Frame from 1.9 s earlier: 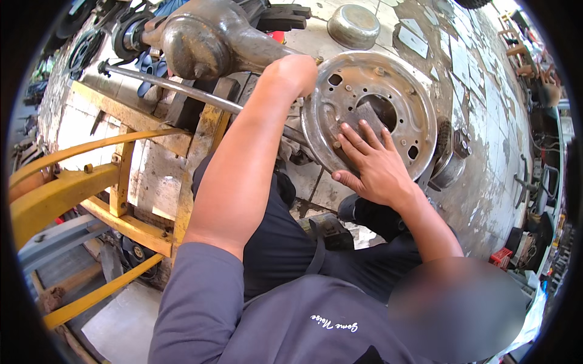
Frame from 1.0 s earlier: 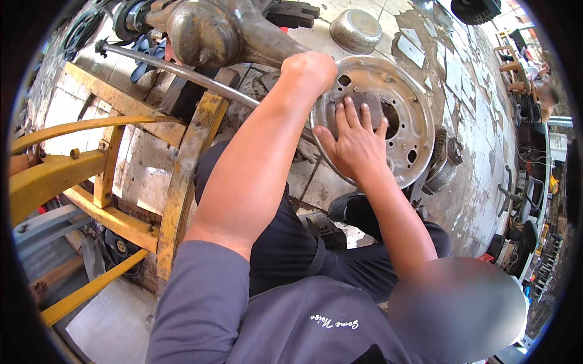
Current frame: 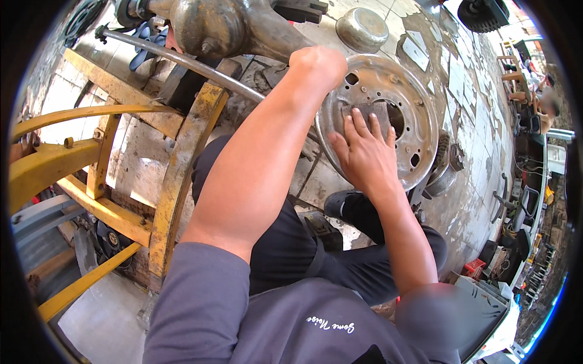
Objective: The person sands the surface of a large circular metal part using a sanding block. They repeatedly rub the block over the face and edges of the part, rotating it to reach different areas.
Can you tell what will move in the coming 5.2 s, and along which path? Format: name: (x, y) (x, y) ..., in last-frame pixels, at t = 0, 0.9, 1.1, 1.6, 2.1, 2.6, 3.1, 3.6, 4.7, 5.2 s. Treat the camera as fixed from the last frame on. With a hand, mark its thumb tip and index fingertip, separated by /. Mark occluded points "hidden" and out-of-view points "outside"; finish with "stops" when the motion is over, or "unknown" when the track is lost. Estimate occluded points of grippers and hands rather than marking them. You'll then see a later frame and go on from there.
round metal brake backing plate: (381, 119) (379, 120) (380, 120) (380, 121) (380, 121) (379, 120) (388, 125) (376, 121) (371, 117) (365, 114)
reddish-brown sandpaper piece: (366, 118) (363, 108) (366, 120) (364, 110) (369, 117) (367, 111) (416, 124) (435, 135) (441, 145) (430, 145)
dirty grey rag: (306, 148) (306, 148) (306, 148) (306, 148) (306, 148) (306, 148) (322, 151) (315, 135) (295, 127) (292, 104)
left hand: (324, 80)/(325, 78) (325, 79)/(323, 74) (325, 79)/(322, 75) (327, 80)/(320, 74) (325, 79)/(316, 70) (325, 72)/(319, 66) (363, 114)/(366, 103) (338, 132)/(337, 127) (329, 106)/(331, 102) (321, 66)/(318, 63)
right hand: (333, 136)/(351, 115) (336, 123)/(349, 104) (339, 134)/(351, 114) (340, 122)/(348, 107) (346, 133)/(348, 117) (347, 125)/(350, 111) (438, 135)/(435, 130) (450, 146)/(449, 137) (455, 153)/(454, 144) (446, 153)/(446, 145)

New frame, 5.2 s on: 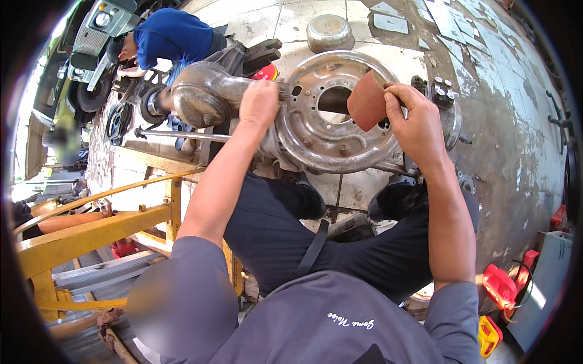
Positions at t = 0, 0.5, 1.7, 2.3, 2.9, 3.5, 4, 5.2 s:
reddish-brown sandpaper piece: (367, 101) (354, 110) (359, 108) (364, 102) (366, 100) (368, 98) (366, 104) (380, 97)
dirty grey rag: (271, 132) (280, 150) (271, 149) (313, 126) (313, 125) (318, 119) (331, 123) (311, 127)
left hand: (277, 95)/(275, 93) (296, 122)/(294, 120) (284, 126)/(281, 123) (328, 148)/(328, 142) (334, 146)/(333, 141) (336, 134)/(334, 130) (343, 142)/(346, 141) (295, 158)/(309, 149)
right hand: (389, 97)/(390, 90) (369, 107)/(370, 105) (370, 107)/(371, 102) (381, 100)/(381, 94) (380, 98)/(379, 94) (382, 96)/(382, 90) (384, 99)/(383, 91) (395, 93)/(394, 85)

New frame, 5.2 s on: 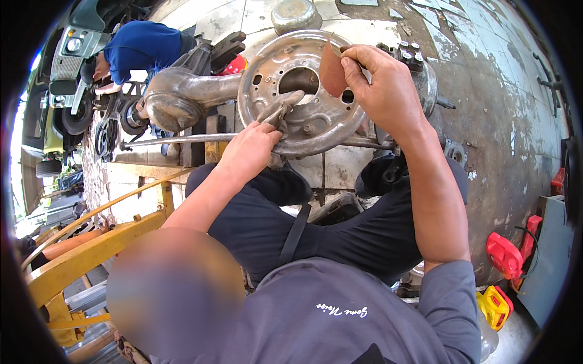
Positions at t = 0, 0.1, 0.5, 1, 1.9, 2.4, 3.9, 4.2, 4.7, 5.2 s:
reddish-brown sandpaper piece: (332, 70) (332, 69) (327, 71) (327, 71) (331, 68) (332, 70) (326, 75) (311, 83) (310, 85) (310, 92)
dirty grey rag: (279, 113) (279, 113) (278, 113) (270, 111) (243, 117) (251, 110) (246, 123) (251, 91) (258, 81) (258, 80)
left hand: (264, 147)/(278, 135) (262, 147)/(276, 135) (269, 136)/(270, 123) (251, 116)/(249, 111) (241, 112)/(245, 109) (255, 104)/(256, 101) (243, 93)/(236, 94) (253, 110)/(250, 105) (256, 100)/(253, 98) (256, 91)/(254, 91)
right hand: (347, 63)/(347, 56) (348, 62)/(347, 57) (343, 64)/(342, 59) (344, 61)/(345, 55) (347, 63)/(347, 59) (345, 65)/(345, 61) (340, 71)/(340, 63) (328, 79)/(330, 72) (323, 84)/(323, 78) (322, 85)/(325, 80)

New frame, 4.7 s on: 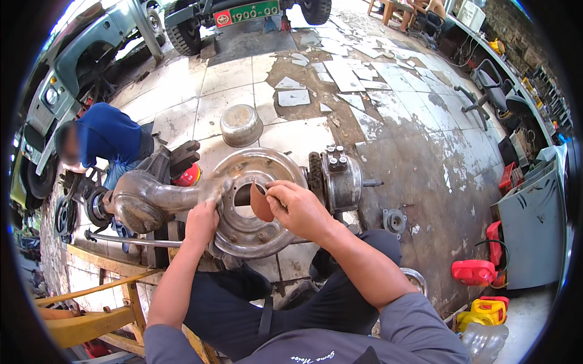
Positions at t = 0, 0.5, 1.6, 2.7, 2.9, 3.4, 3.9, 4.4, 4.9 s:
reddish-brown sandpaper piece: (261, 202) (261, 206) (217, 209) (232, 211) (234, 214) (228, 209) (229, 212) (227, 206) (232, 213)
dirty grey rag: (215, 193) (215, 192) (213, 232) (217, 235) (208, 187) stops
left hand: (214, 210)/(212, 208) (214, 202)/(212, 201) (200, 199)/(202, 200) (203, 206)/(206, 206) (205, 208)/(209, 208) stops
right hand: (271, 200)/(271, 195) (270, 200)/(272, 195) (229, 211)/(229, 206) (228, 238)/(229, 216) (232, 243)/(233, 221) (228, 242)/(230, 217) (231, 247)/(231, 219) (226, 243)/(229, 216) (229, 249)/(233, 222)

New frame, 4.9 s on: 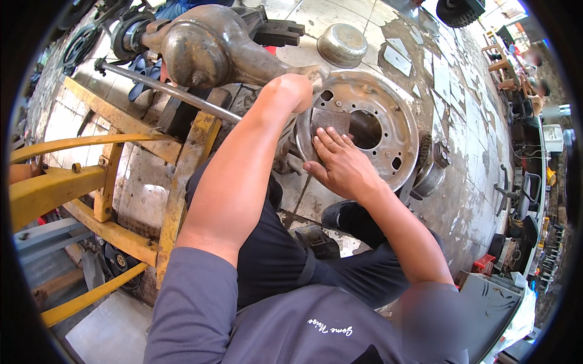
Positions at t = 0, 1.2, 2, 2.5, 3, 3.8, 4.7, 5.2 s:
reddish-brown sandpaper piece: (331, 126) (327, 113) (326, 115) (325, 124) (326, 117) hidden (324, 120) (324, 112)
dirty grey rag: (314, 78) (282, 128) (280, 129) stops
left hand: (293, 103)/(292, 103) (283, 107)/(282, 110) stops
right hand: (305, 163)/(319, 134) (291, 149)/(312, 121) (294, 152)/(311, 125) (298, 160)/(311, 135) (299, 157)/(313, 132) unknown

